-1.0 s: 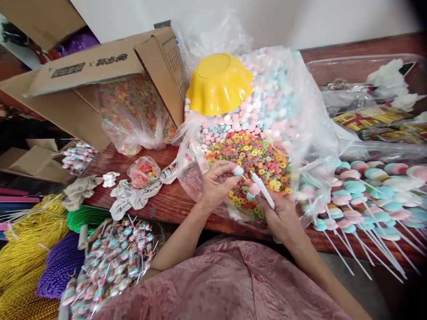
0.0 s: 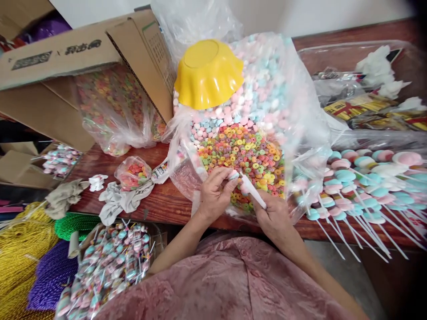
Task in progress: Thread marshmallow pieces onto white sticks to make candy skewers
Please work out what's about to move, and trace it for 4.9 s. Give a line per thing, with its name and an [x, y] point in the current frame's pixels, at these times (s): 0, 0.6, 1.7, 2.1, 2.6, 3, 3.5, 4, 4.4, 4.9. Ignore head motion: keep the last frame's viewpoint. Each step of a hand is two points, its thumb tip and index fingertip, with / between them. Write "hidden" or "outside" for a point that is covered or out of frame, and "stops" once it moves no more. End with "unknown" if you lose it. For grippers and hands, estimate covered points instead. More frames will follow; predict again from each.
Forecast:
bundle of white sticks: [254, 192] [265, 197] [283, 187] [276, 188] [270, 188] [262, 193] [256, 200] [252, 193] [265, 183] [260, 190]
candy skewer with pink base: [244, 188] [257, 192] [273, 186] [264, 185] [254, 189] [250, 191] [246, 195] [243, 190] [253, 181] [250, 187]
blue marshmallow: [233, 175] hidden [244, 192] stops
pink and blue marshmallow: hidden hidden [265, 176] [256, 177] [246, 180] [241, 181] [238, 188] [237, 182] [245, 174] [243, 181]
left hand: [236, 180]/[238, 171] [256, 192]/[261, 187] [244, 178]/[245, 180] [238, 179]/[245, 181] [232, 170]/[229, 165] [231, 177]/[229, 173] [235, 185]/[235, 181] [231, 177]/[227, 173] [237, 169]/[234, 161] [242, 177]/[227, 158]
right hand: [253, 199]/[247, 205] [261, 203]/[257, 211] [276, 195]/[269, 194] [267, 195]/[262, 196] [256, 198]/[262, 211] [257, 200]/[259, 211] [255, 204]/[263, 217] [244, 197]/[250, 209] [256, 190]/[257, 201] [255, 195]/[254, 204]

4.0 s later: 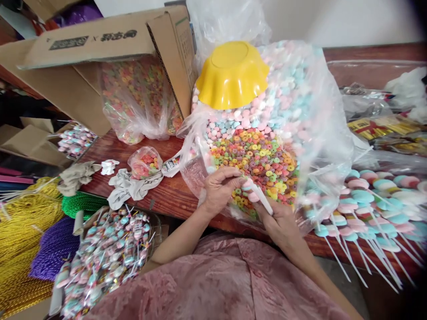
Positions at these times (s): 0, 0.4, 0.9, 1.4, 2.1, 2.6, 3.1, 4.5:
bundle of white sticks: [262, 198] [277, 190] [270, 197] [313, 188] [315, 198] [325, 202] [274, 195] [267, 199]
candy skewer with pink base: [253, 195] [265, 187] [260, 192] [290, 188] [288, 193] [295, 195] [262, 189] [252, 184]
pink and blue marshmallow: [248, 186] [257, 178] [255, 186] [287, 181] [286, 186] [293, 188] [258, 184] [248, 178]
left hand: [244, 180]/[241, 175] [252, 173]/[249, 164] [256, 181]/[241, 161] [257, 198]/[252, 177] [218, 143]/[224, 145] [207, 139]/[209, 141] [250, 174]/[246, 162] [252, 162]/[245, 156]
right hand: [254, 201]/[257, 215] [267, 197]/[266, 207] [265, 201]/[262, 210] [285, 197]/[291, 216] [284, 202]/[289, 218] [290, 201]/[293, 216] [264, 200]/[268, 214] [249, 199]/[245, 212]

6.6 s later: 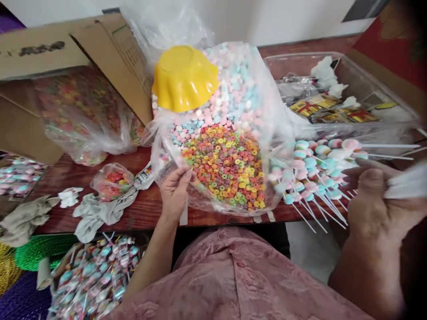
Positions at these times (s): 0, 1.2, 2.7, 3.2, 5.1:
bundle of white sticks: [407, 182] [278, 205] [247, 157] [253, 162] hidden
candy skewer with white base: hidden [243, 192] [226, 157] [239, 158] hidden
white marshmallow: hidden hidden [215, 168] [222, 180] [208, 180]
left hand: [191, 173]/[191, 169] [208, 172]/[208, 175] [217, 173]/[214, 168] [223, 182]/[229, 172] [212, 182]/[212, 174]
right hand: [359, 172]/[344, 166] [253, 205]/[251, 212] [224, 174]/[223, 174] [227, 175]/[229, 175] unknown

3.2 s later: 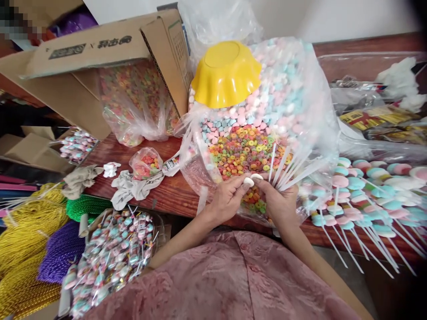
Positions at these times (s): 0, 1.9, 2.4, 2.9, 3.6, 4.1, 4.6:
bundle of white sticks: [288, 171] hidden hidden hidden [269, 206] [259, 205] [262, 201]
candy skewer with white base: [272, 163] hidden hidden hidden [248, 192] [249, 196] [248, 192]
white marshmallow: [249, 181] [234, 179] [238, 184] [227, 179] [231, 178] [237, 181] [237, 178]
left hand: [251, 184]/[257, 176] [239, 182]/[238, 174] [234, 187]/[245, 187] [234, 183]/[233, 173] [235, 182]/[229, 173] [237, 186]/[243, 180] [239, 184]/[243, 174]

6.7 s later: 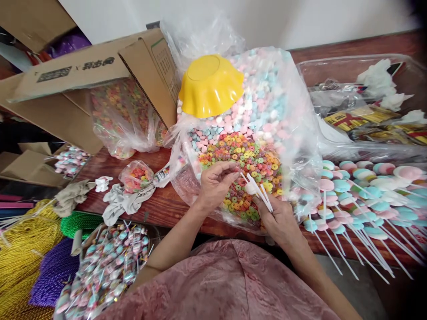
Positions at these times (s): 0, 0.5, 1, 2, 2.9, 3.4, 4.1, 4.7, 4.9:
bundle of white sticks: [262, 194] [260, 208] [253, 201] [252, 200] [265, 200] [249, 196] [246, 206] [240, 208] [252, 202]
candy skewer with white base: [250, 188] [247, 193] [240, 192] [239, 196] [252, 195] [240, 193] [238, 203] [235, 203] [244, 197]
white marshmallow: [251, 188] [248, 193] [240, 193] [240, 198] [253, 197] [242, 195] [244, 197] stops
pink marshmallow: hidden hidden hidden hidden hidden [212, 157] [226, 181] [228, 186] [229, 181]
left hand: [240, 174]/[239, 167] [232, 183]/[241, 179] [231, 182]/[233, 175] [238, 191]/[229, 171] [202, 147]/[206, 146] [214, 160]/[210, 149] [227, 188]/[226, 179] [226, 195]/[235, 188] [224, 188]/[221, 172]
right hand: [258, 201]/[258, 210] [260, 211]/[247, 204] [247, 207]/[252, 220] [241, 207]/[247, 221] [255, 206]/[252, 212] [248, 204]/[247, 213] [252, 216]/[245, 219] [247, 219]/[235, 217] [249, 210]/[243, 216]

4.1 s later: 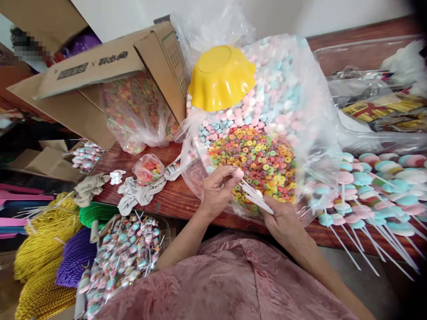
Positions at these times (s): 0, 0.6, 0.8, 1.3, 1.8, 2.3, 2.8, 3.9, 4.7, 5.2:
bundle of white sticks: [258, 199] [251, 201] [264, 194] [253, 203] [277, 209] [297, 197] [287, 202] [268, 206] [263, 203] [282, 184]
candy skewer with white base: [250, 196] [246, 196] [256, 190] [251, 198] [261, 200] [278, 189] [270, 194] [253, 197] [255, 190] [262, 177]
white marshmallow: [257, 190] [258, 191] [259, 191] [260, 196] [262, 202] [280, 192] [273, 197] [258, 201] [259, 192] [266, 181]
pink marshmallow: [238, 173] [241, 177] [242, 172] [249, 181] [257, 189] [271, 178] [262, 185] [246, 190] [246, 185] [257, 169]
left hand: [239, 180]/[239, 171] [238, 187]/[249, 179] [237, 180]/[234, 163] [248, 189]/[255, 182] [256, 193]/[260, 188] [238, 179]/[241, 174] [237, 189]/[236, 182] [237, 181]/[236, 182] [241, 185]/[240, 187] [235, 153]/[236, 150]
right hand: [265, 209]/[257, 211] [259, 212]/[247, 210] [261, 203]/[255, 209] [258, 208]/[252, 215] [264, 212]/[261, 222] [281, 203]/[280, 212] [276, 208]/[270, 212] [269, 213]/[258, 211] [275, 212]/[260, 203] [265, 190]/[270, 204]

